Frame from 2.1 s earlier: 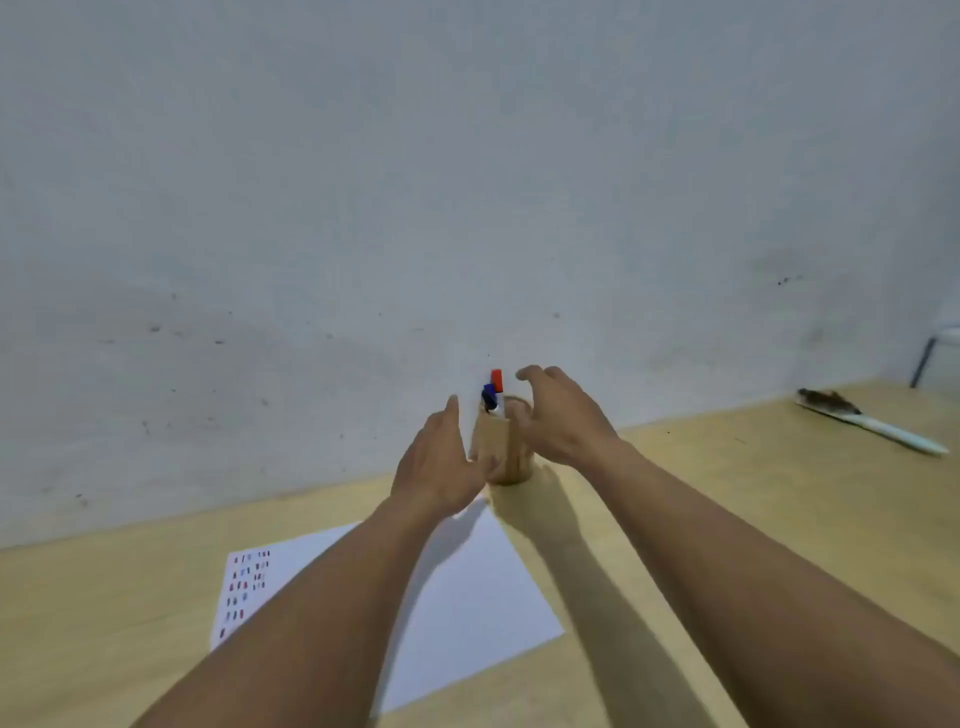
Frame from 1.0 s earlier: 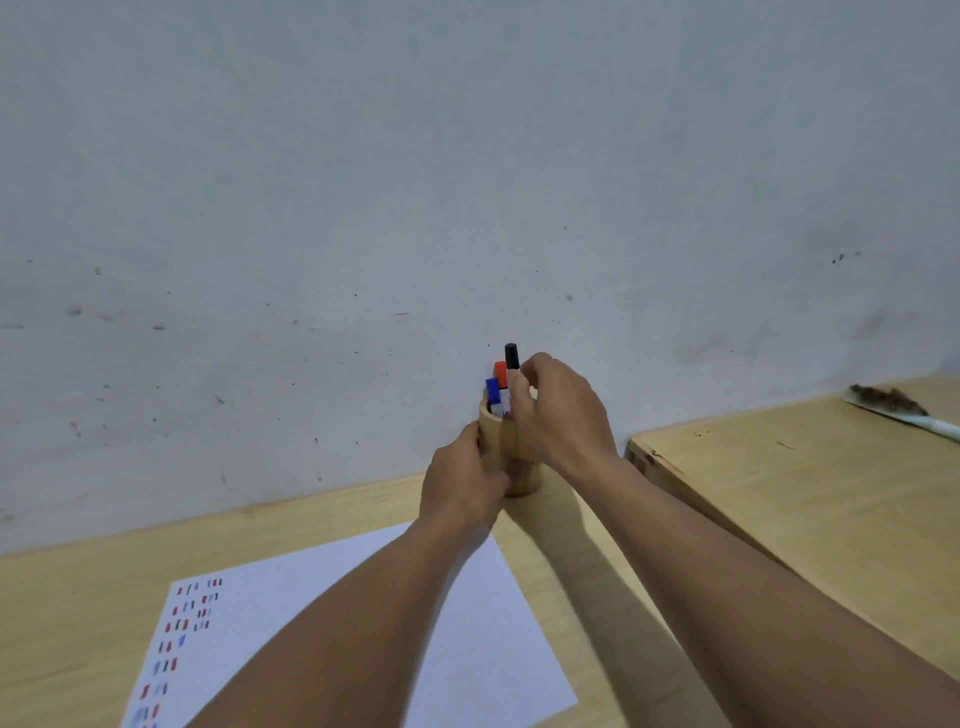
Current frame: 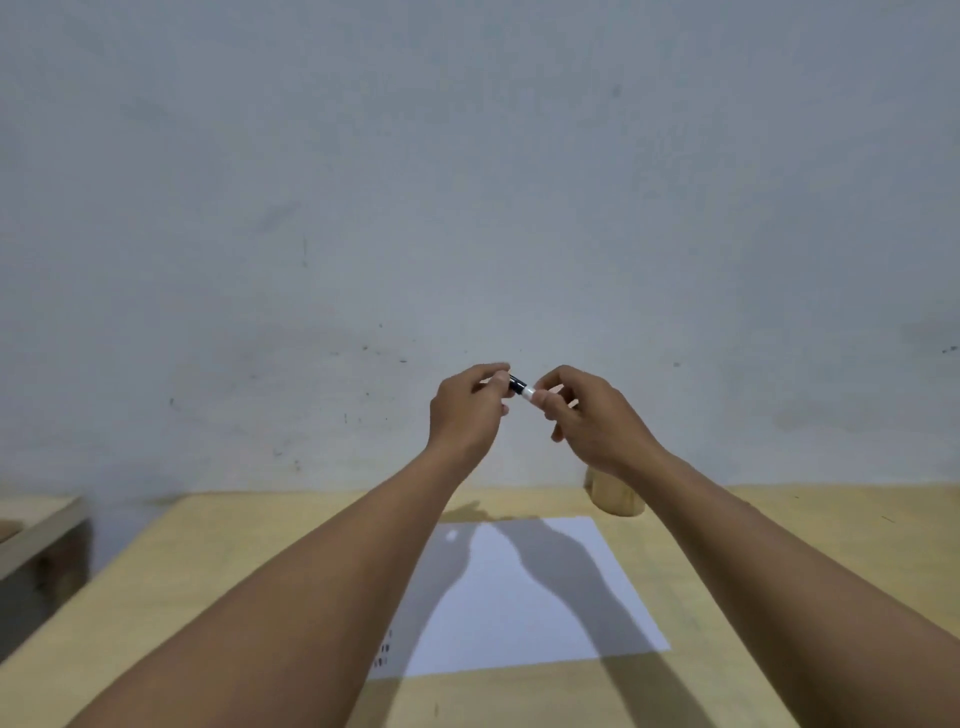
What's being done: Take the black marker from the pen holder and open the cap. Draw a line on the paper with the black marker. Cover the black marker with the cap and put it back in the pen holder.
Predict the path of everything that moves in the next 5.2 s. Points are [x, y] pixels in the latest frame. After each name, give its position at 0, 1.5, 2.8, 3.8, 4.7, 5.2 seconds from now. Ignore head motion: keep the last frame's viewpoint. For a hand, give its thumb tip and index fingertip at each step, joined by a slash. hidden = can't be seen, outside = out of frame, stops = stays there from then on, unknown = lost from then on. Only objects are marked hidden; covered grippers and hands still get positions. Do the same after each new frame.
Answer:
black marker: [533, 395] [476, 442] [450, 514] [457, 513] [461, 471] [481, 431]
black marker cap: [516, 384] [375, 486] [366, 532] [366, 532] [387, 484] [419, 437]
left hand: [497, 377]/[511, 369] [374, 480]/[367, 483] [357, 563]/[346, 534] [356, 563]/[348, 539] [377, 474]/[387, 465] [412, 426]/[419, 420]
right hand: [535, 388]/[536, 401] [433, 442]/[435, 442] [419, 531]/[429, 555] [426, 527]/[430, 548] [440, 470]/[439, 482] [474, 425]/[470, 429]

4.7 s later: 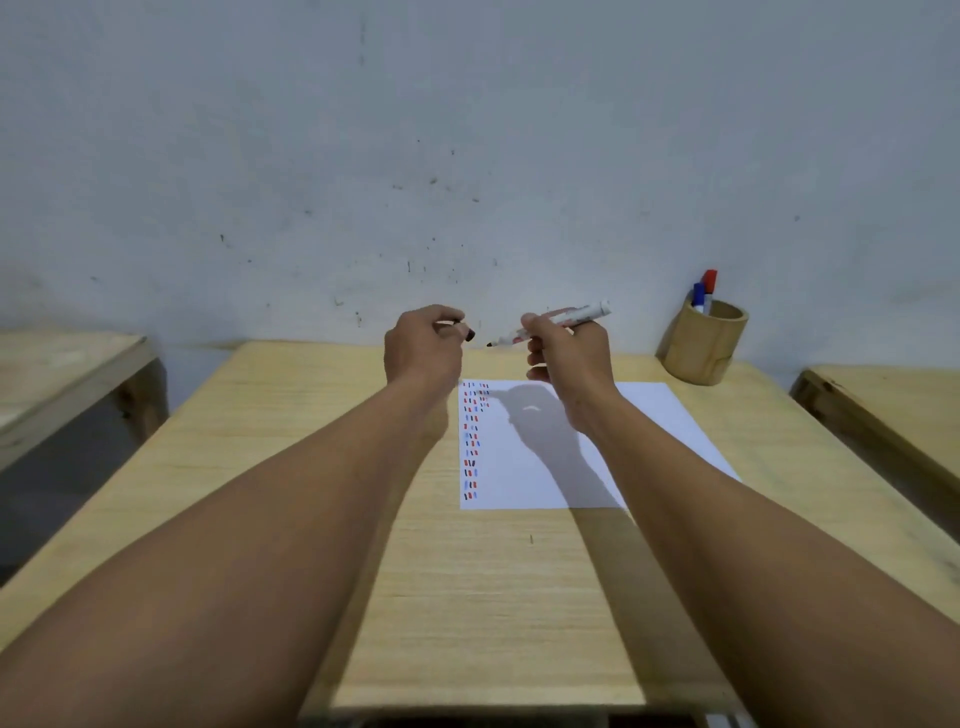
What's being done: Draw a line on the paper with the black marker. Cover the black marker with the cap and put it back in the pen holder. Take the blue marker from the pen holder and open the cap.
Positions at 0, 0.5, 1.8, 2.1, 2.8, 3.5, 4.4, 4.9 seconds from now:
black marker: [552, 321] [587, 273] [650, 273] [716, 279] [745, 254] [713, 295] stops
black marker cap: [466, 333] [511, 279] [620, 226] [698, 222] [771, 209] [719, 280] stops
blue marker: [698, 302] [698, 302] [698, 302] [698, 302] [698, 302] [698, 302] [702, 297] [739, 258]
blue marker cap: [698, 293] [698, 293] [698, 293] [698, 293] [698, 293] [698, 293] [702, 290] [750, 212]
left hand: [456, 322]/[466, 314] [504, 266]/[511, 260] [624, 206]/[623, 188] [703, 204]/[712, 188] [713, 345]/[673, 295] [723, 347]/[696, 315] [715, 360]/[702, 320] [721, 337]/[686, 302]
right hand: [528, 319]/[527, 332] [583, 265]/[577, 269] [667, 273]/[655, 270] [727, 280]/[721, 278] [753, 255]/[755, 250] [718, 304]/[730, 320] [700, 305]/[722, 298] [745, 228]/[752, 239]

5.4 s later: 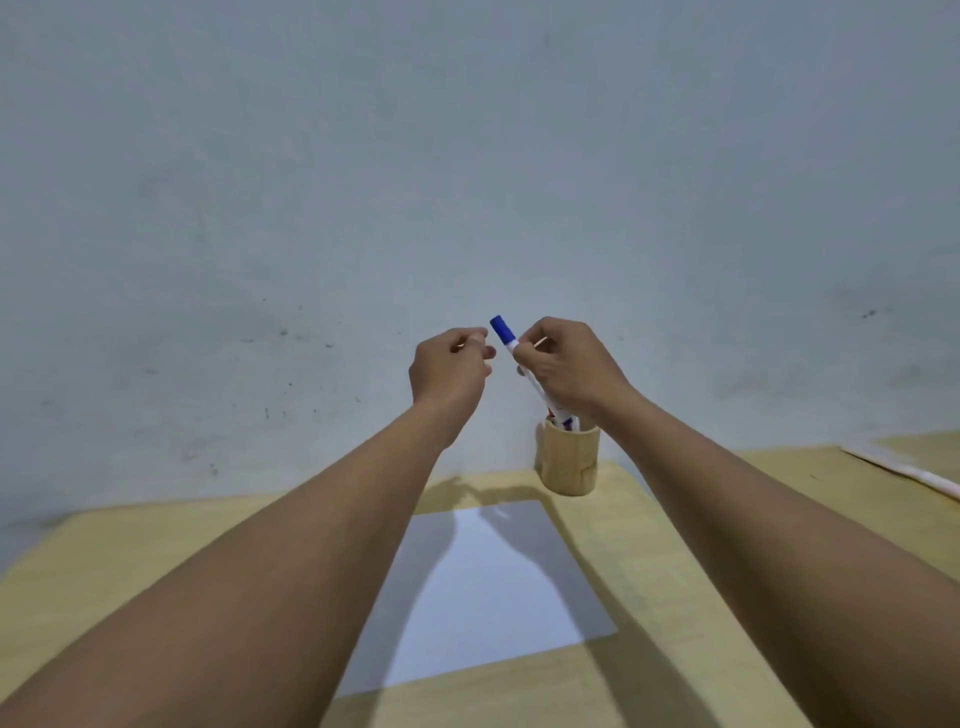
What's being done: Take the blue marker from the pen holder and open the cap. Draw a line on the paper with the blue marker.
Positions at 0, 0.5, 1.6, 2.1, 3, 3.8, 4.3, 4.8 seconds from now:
blue marker: [531, 374] [451, 349] [405, 431] [388, 469] [388, 515] stops
blue marker cap: [502, 330] [394, 334] [275, 465] [281, 540] [283, 552] stops
left hand: [471, 336]/[486, 333] [380, 330]/[396, 337] [285, 469]/[282, 454] [284, 552]/[283, 529] [277, 603]/[278, 557] [282, 604]/[278, 557] [281, 605]/[279, 557] [278, 606]/[272, 561]
right hand: [515, 340]/[517, 354] [466, 330]/[458, 346] [360, 436]/[366, 439] [346, 477]/[350, 484] [358, 533]/[363, 544] [357, 538]/[364, 559] [364, 534]/[368, 555] [359, 543]/[366, 564]

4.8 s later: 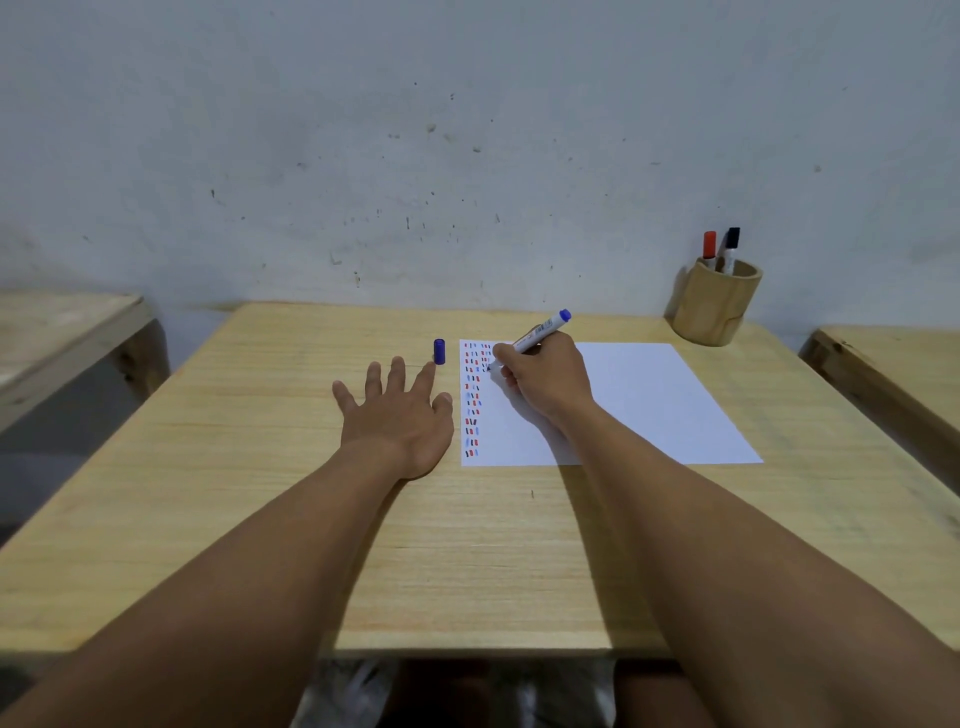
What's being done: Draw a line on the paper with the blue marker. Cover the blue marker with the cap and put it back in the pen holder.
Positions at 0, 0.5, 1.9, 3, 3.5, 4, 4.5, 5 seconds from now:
blue marker: [534, 336] [533, 334] [546, 325] [603, 260] [621, 231] [635, 255] [675, 249] [705, 232]
blue marker cap: [439, 351] [439, 351] [439, 351] [522, 257] [551, 221] [591, 205] [644, 196] [694, 170]
left hand: [439, 391]/[425, 356] [440, 388]/[426, 354] [435, 384]/[421, 357] [507, 239]/[520, 237] [532, 210]/[545, 210] [579, 178]/[588, 171] [634, 162]/[637, 159] [666, 139]/[663, 136]
right hand: [504, 352]/[507, 372] [506, 352]/[513, 369] [514, 333]/[511, 347] [591, 255]/[583, 260] [606, 227]/[609, 231] [621, 249]/[618, 250] [656, 240]/[662, 245] [687, 236]/[689, 236]

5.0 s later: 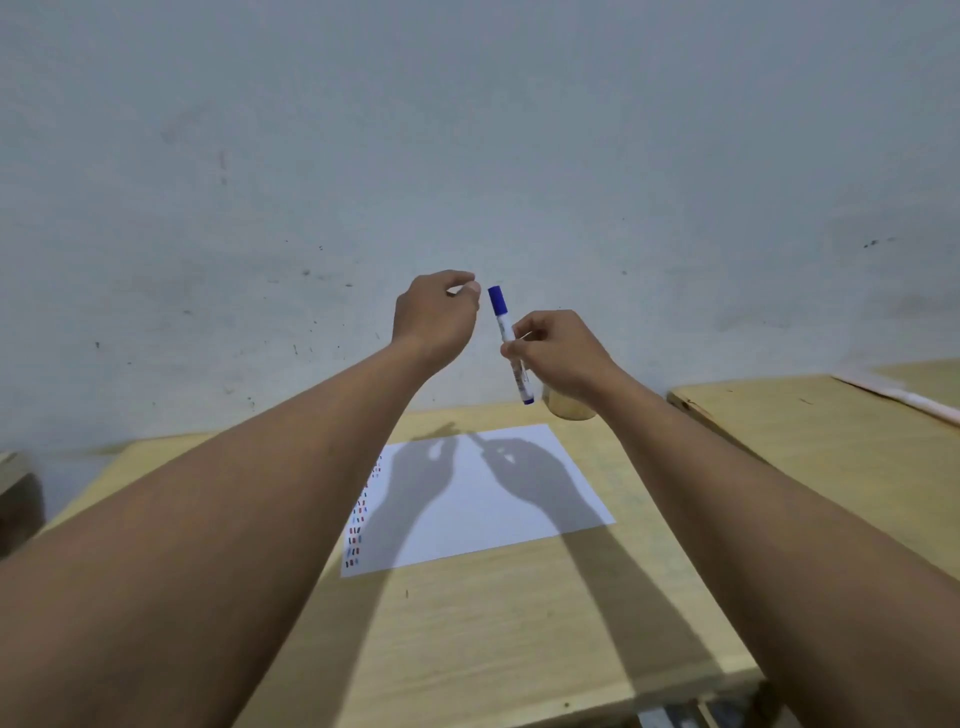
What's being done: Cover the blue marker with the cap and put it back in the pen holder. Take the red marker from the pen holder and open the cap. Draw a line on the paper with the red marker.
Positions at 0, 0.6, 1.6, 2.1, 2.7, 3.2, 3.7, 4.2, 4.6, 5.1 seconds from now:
blue marker: [511, 345] [586, 301] [575, 348] stops
blue marker cap: [497, 300] [591, 260] [574, 338] [570, 340] stops
red marker: [559, 343] [559, 343] [559, 343] [565, 336] [543, 307] [457, 329] [437, 311] [432, 344] [422, 375] [415, 405]
red marker cap: [557, 336] [557, 336] [557, 336] [564, 327] [544, 263] [413, 309] [379, 309] [346, 362] [319, 449] [330, 460]
left hand: [470, 281]/[475, 276] [573, 377]/[534, 340] [582, 384]/[560, 364] [583, 396]/[561, 371] [507, 340]/[508, 327] [400, 292]/[411, 301] [371, 300]/[375, 304] [344, 347]/[347, 360] [315, 439]/[318, 431] [329, 462]/[309, 434]
right hand: [507, 346]/[509, 346] [586, 287]/[588, 279] [579, 344]/[590, 337] [564, 335]/[564, 343] [539, 268]/[543, 272] [420, 309]/[440, 315] [414, 289]/[405, 303] [400, 342]/[395, 341] [377, 384]/[384, 386] [380, 422]/[383, 433]

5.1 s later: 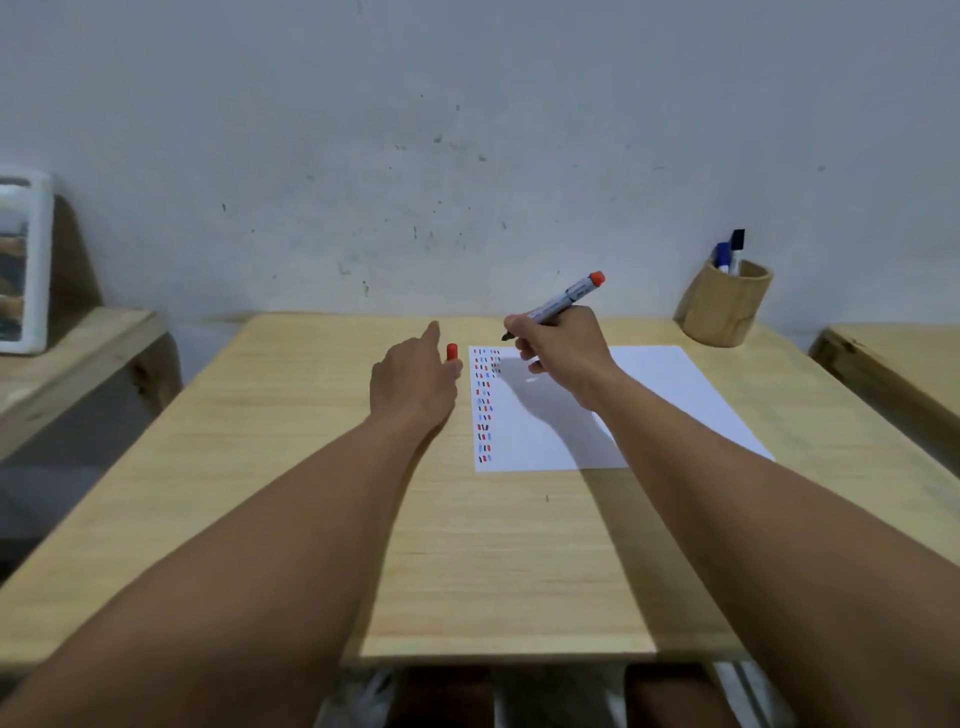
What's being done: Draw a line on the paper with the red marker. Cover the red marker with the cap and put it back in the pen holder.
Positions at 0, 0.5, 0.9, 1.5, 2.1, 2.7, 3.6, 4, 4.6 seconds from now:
red marker: [557, 305] [547, 333] [544, 336] [543, 336] [556, 327] [563, 308] [595, 259] [583, 259] [607, 281]
red marker cap: [451, 353] [451, 353] [451, 353] [451, 353] [451, 353] [467, 335] [524, 261] [520, 238] [575, 222]
left hand: [452, 357]/[429, 325] [441, 384]/[426, 354] [442, 384]/[425, 355] [441, 385]/[425, 355] [432, 358]/[417, 344] [453, 318]/[463, 316] [509, 252]/[517, 255] [510, 222]/[520, 222] [576, 206]/[576, 195]
right hand: [513, 320]/[513, 333] [513, 348]/[522, 369] [511, 350]/[522, 373] [512, 355]/[520, 373] [512, 335]/[519, 350] [536, 309]/[535, 320] [576, 249]/[580, 257] [594, 247]/[582, 261] [614, 282]/[601, 284]

